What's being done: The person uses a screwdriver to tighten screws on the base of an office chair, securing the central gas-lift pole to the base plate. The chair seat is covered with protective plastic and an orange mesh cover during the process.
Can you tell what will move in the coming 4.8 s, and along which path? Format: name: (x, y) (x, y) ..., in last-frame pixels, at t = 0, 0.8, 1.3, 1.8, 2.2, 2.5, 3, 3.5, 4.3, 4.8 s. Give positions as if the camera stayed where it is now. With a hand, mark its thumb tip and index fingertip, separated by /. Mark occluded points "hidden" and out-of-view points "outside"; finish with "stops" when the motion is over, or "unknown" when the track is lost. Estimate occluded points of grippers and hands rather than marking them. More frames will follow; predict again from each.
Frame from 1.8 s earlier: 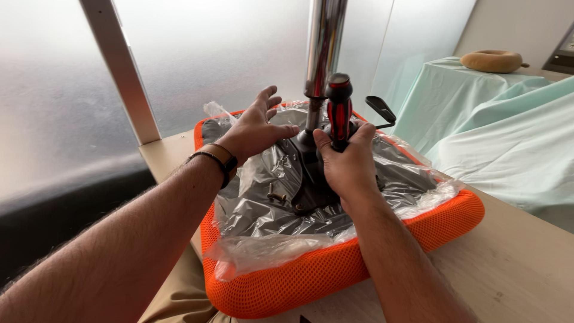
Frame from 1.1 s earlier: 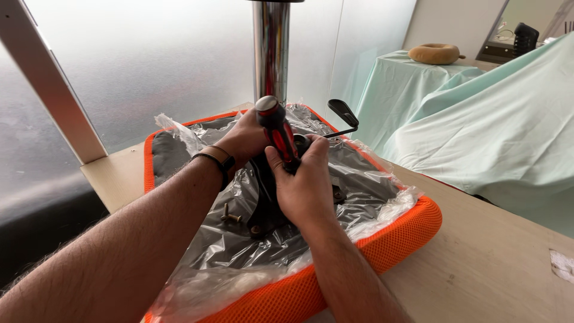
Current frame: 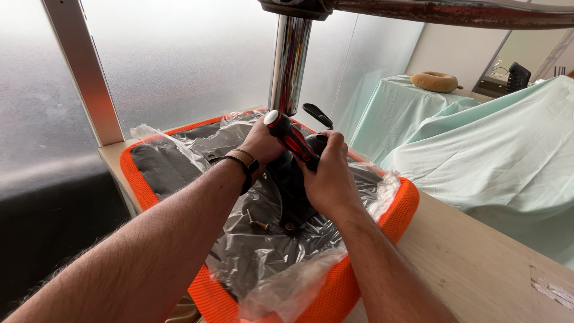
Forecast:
red and black screwdriver: (300, 148) (318, 130) (333, 148) (363, 195) (361, 188) (359, 181) (352, 185) (351, 184) (281, 155) (203, 141)
orange mesh chair seat with plastic wrap: (269, 206) (247, 213) (261, 210) (276, 212) (272, 214) (262, 215) (263, 216) (264, 217) (261, 221) (261, 221)
chrome gas-lift pole with black base plate: (282, 108) (273, 117) (277, 120) (273, 123) (271, 124) (268, 121) (267, 123) (268, 119) (261, 130) (261, 130)
small brass screw: (259, 225) (259, 225) (259, 225) (259, 225) (259, 225) (259, 225) (259, 225) (259, 225) (293, 216) (312, 211)
left hand: (297, 134)/(297, 133) (284, 130)/(270, 119) (299, 127)/(278, 112) (288, 78)/(277, 91) (289, 80)/(272, 95) (288, 82)/(271, 94) (284, 83)/(269, 92) (286, 119)/(245, 90) (272, 133)/(281, 133) (193, 95)/(211, 101)
right hand: (298, 156)/(326, 134) (310, 140)/(343, 136) (349, 156)/(362, 138) (375, 209)/(407, 199) (374, 200)/(393, 183) (368, 189)/(379, 181) (373, 185)/(381, 165) (378, 191)/(383, 168) (282, 196)/(284, 189) (321, 211)/(317, 207)

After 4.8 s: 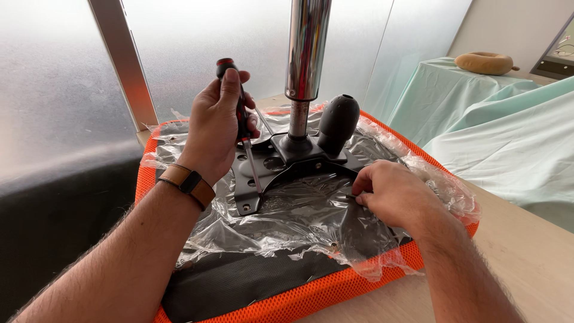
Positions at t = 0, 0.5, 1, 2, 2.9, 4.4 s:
red and black screwdriver: (240, 121) (223, 111) (215, 112) (200, 111) (222, 116) (254, 119)
small brass screw: (352, 198) (306, 199) (250, 200) (244, 198) (245, 203) (246, 212)
left hand: (230, 72)/(248, 79) (204, 66)/(224, 57) (191, 66)/(209, 52) (161, 63)/(190, 47) (192, 58)/(228, 43) (258, 83)/(252, 62)
right hand: (362, 199)/(357, 194) (264, 188)/(268, 185) (253, 190)/(246, 180) (243, 205)/(249, 199) (242, 206)/(250, 199) (244, 191)/(244, 189)

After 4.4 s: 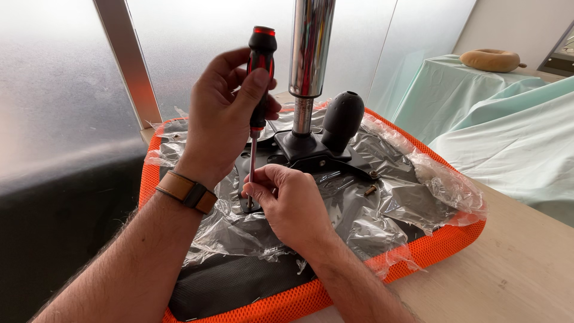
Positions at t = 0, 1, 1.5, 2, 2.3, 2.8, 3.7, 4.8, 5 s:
red and black screwdriver: (257, 112) (247, 110) (249, 111) (242, 108) (245, 112) (233, 110) (249, 108) (255, 110) (248, 111)
left hand: (261, 75)/(256, 54) (268, 70)/(246, 49) (271, 75)/(224, 32) (272, 78)/(227, 22) (233, 60)/(224, 16) (227, 61)/(193, 7) (253, 67)/(217, 1) (279, 83)/(233, 20) (248, 72)/(232, 17)
right hand: (247, 185)/(247, 183) (246, 186)/(245, 186) (244, 186)/(251, 185) (243, 187)/(242, 183) (239, 189)/(247, 186) (246, 182)/(242, 179) (244, 183)/(245, 171) (240, 183)/(249, 184) (241, 182)/(241, 170)

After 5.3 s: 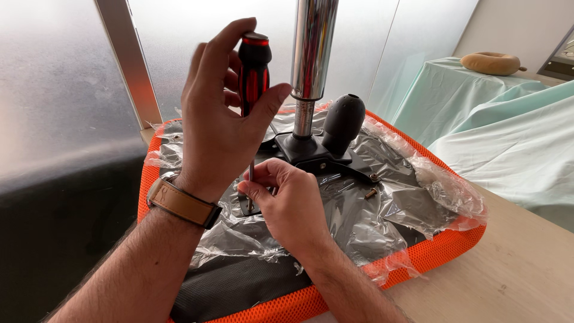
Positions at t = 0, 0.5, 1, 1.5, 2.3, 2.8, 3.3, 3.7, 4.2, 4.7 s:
red and black screwdriver: (253, 109) (244, 110) (245, 110) (266, 111) (246, 113) (239, 112) (236, 109) (233, 108) (255, 118) (286, 123)
left hand: (280, 94)/(246, 33) (271, 90)/(228, 27) (271, 86)/(238, 31) (279, 88)/(252, 27) (247, 70)/(232, 27) (259, 71)/(226, 32) (265, 80)/(228, 34) (270, 83)/(205, 26) (266, 78)/(229, 28) (316, 145)/(287, 61)
right hand: (242, 181)/(243, 177) (242, 180)/(240, 176) (239, 179)/(236, 172) (234, 184)/(253, 188) (242, 181)/(237, 173) (240, 183)/(241, 174) (237, 188)/(248, 182) (237, 183)/(243, 182) (238, 184)/(243, 186) (241, 188)/(253, 174)

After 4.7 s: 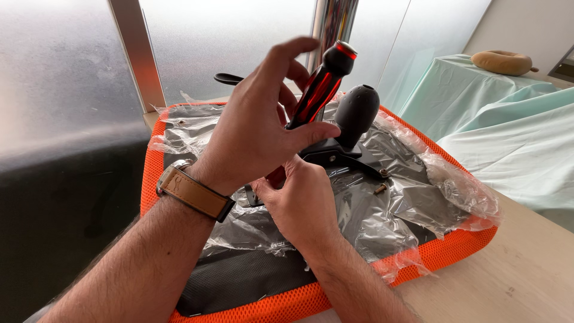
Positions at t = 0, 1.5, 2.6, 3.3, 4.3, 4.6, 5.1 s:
red and black screwdriver: (303, 112) (255, 97) (266, 98) (265, 98) (253, 96) (261, 101) (254, 97)
left hand: (332, 137)/(309, 46) (293, 67)/(238, 26) (290, 80)/(250, 16) (266, 55)/outside (268, 61)/(245, 11) (294, 80)/(258, 16) (279, 68)/outside
right hand: (250, 177)/(262, 164) (250, 177)/(254, 167) (254, 177)/(249, 169) (250, 174)/(247, 175) (253, 176)/(248, 173) (247, 177)/(254, 176) (250, 172)/(249, 172)

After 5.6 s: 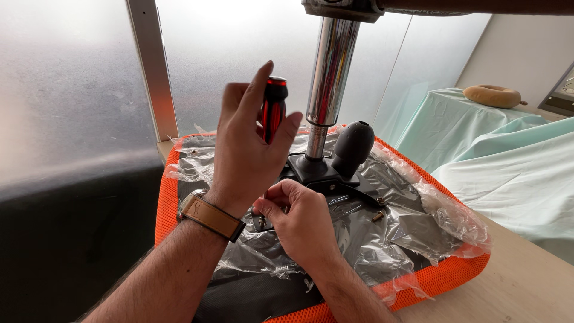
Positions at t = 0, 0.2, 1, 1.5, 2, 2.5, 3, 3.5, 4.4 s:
left hand: (299, 114)/(269, 61) (282, 117)/(261, 66) (277, 112)/(254, 59) (272, 105)/(265, 61) (276, 107)/(266, 65) (291, 110)/(261, 58) (282, 107)/(272, 68) (287, 107)/(262, 65) (286, 114)/(252, 65)

